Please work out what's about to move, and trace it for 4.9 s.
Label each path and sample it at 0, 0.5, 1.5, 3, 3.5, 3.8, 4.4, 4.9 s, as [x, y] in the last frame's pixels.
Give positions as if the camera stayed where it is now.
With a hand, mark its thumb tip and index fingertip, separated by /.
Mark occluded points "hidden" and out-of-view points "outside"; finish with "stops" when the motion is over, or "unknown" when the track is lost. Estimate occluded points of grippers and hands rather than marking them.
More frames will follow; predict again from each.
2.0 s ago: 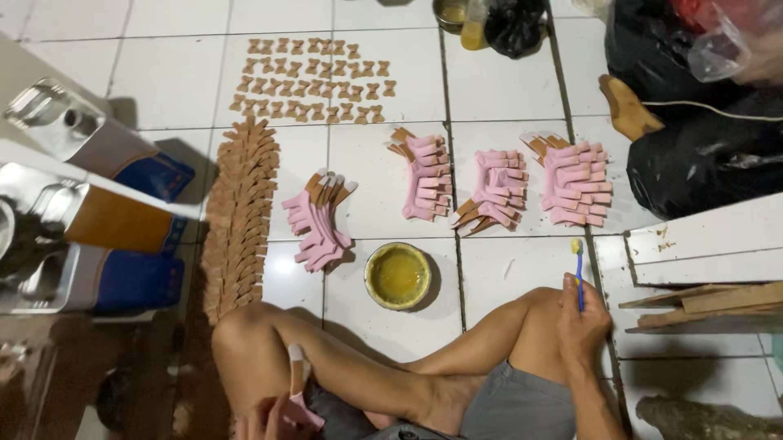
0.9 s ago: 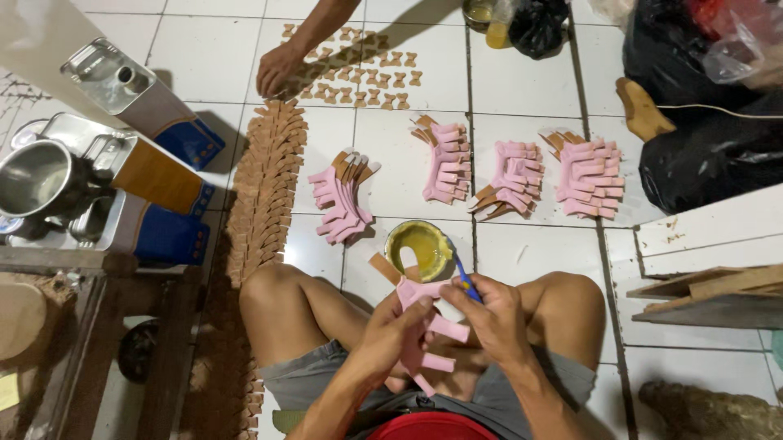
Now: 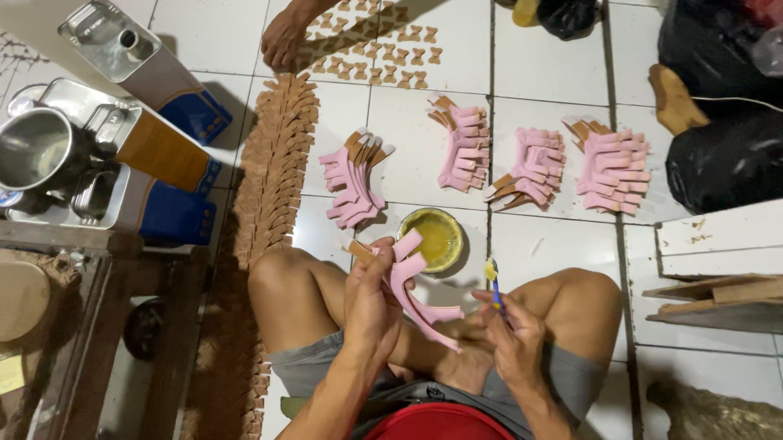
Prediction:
blue and yellow toothbrush: [495, 291] [486, 288] [509, 278] [512, 278] [482, 272] [491, 256] [484, 275] [486, 283]
pink sandal upper with brown straps: [404, 291] [410, 275] [418, 275] [424, 315] [421, 320] [423, 327] [422, 306] [425, 307]
left hand: [383, 251]/[390, 242] [379, 250]/[388, 227] [407, 256]/[404, 230] [430, 290]/[435, 252] [433, 291]/[441, 262] [434, 301]/[443, 266] [425, 281]/[419, 239] [431, 278]/[418, 233]
right hand: [484, 309]/[478, 292] [464, 299]/[461, 302] [480, 291]/[480, 289] [539, 300]/[533, 277] [506, 292]/[498, 268] [512, 276]/[506, 256] [504, 293]/[498, 271] [516, 294]/[509, 271]

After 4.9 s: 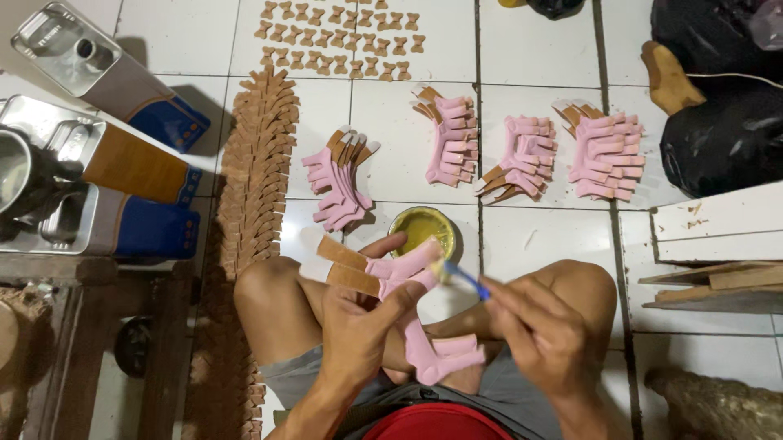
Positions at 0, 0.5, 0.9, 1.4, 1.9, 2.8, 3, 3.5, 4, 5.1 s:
blue and yellow toothbrush: [473, 285] [506, 298] [474, 276] [468, 277] [480, 272] [488, 266] [480, 264] [475, 288] [487, 295] [465, 281]
pink sandal upper with brown straps: [410, 315] [412, 285] [397, 260] [388, 267] [380, 264] [377, 260] [382, 262] [358, 261] [361, 263] [385, 256]
left hand: [415, 286]/[401, 237] [412, 274]/[409, 243] [420, 289]/[431, 266] [420, 292]/[429, 275] [423, 295]/[431, 268] [413, 297]/[426, 271] [416, 301]/[429, 271] [411, 279]/[413, 247] [411, 279]/[416, 251] [416, 270]/[424, 257]
right hand: [505, 295]/[497, 271] [471, 310]/[465, 302] [445, 286]/[449, 278] [466, 294]/[469, 253] [496, 290]/[489, 264] [501, 292]/[494, 266] [503, 287]/[494, 261] [496, 302]/[491, 278] [505, 296]/[498, 273] [442, 289]/[442, 291]

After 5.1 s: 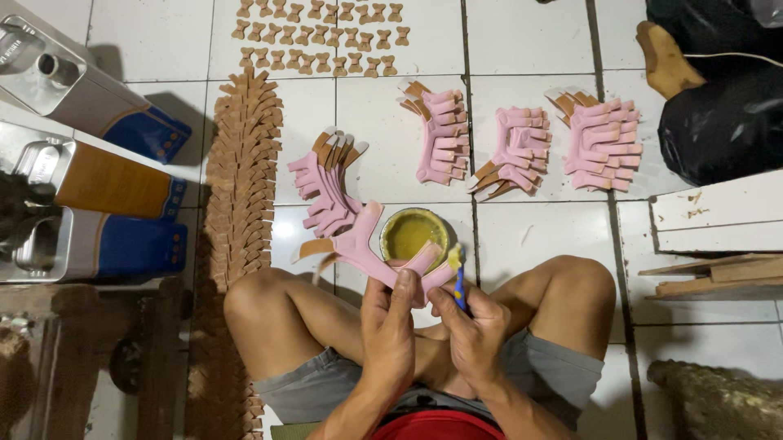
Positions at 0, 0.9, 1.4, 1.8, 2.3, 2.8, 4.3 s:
blue and yellow toothbrush: [459, 284] [562, 250] [598, 264] [592, 271] [588, 271] [589, 261] [582, 236]
pink sandal upper with brown straps: [374, 263] [378, 206] [418, 133] [421, 127] [418, 133] stops
stack of pink sandal uppers: [325, 180] [325, 180] [325, 180] [325, 180] [325, 180] [325, 180] [274, 190]
left hand: [406, 277]/[415, 262] [393, 231]/[384, 213] [407, 159]/[409, 139] [411, 158]/[409, 144] [412, 157]/[405, 145] [395, 156]/[382, 138] [298, 205]/[291, 188]
right hand: [436, 293]/[435, 294] [547, 266]/[543, 254] [586, 273]/[585, 264] [580, 280]/[581, 273] [578, 280]/[580, 274] [579, 273]/[580, 268] [563, 242]/[567, 239]

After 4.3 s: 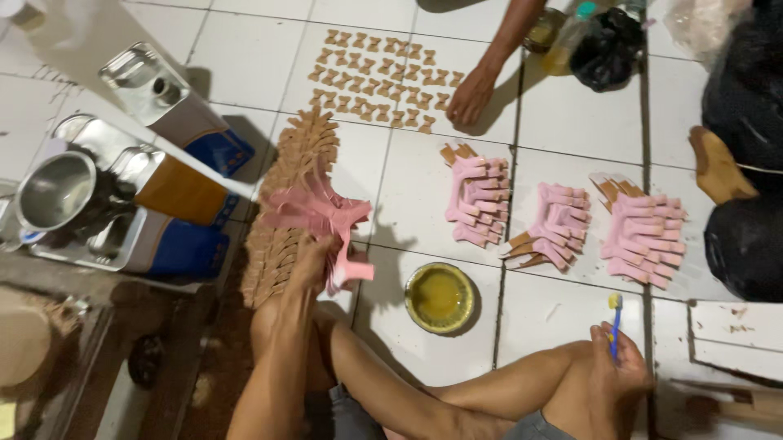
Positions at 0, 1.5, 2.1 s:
blue and yellow toothbrush: [615, 326] [491, 329] [487, 327]
stack of pink sandal uppers: [321, 222] [323, 387] [335, 381]
left hand: [339, 240]/[335, 222] [330, 405]/[306, 393] [302, 427]/[303, 414]
right hand: [595, 329]/[599, 325] [475, 339]/[466, 338] [469, 338]/[462, 338]

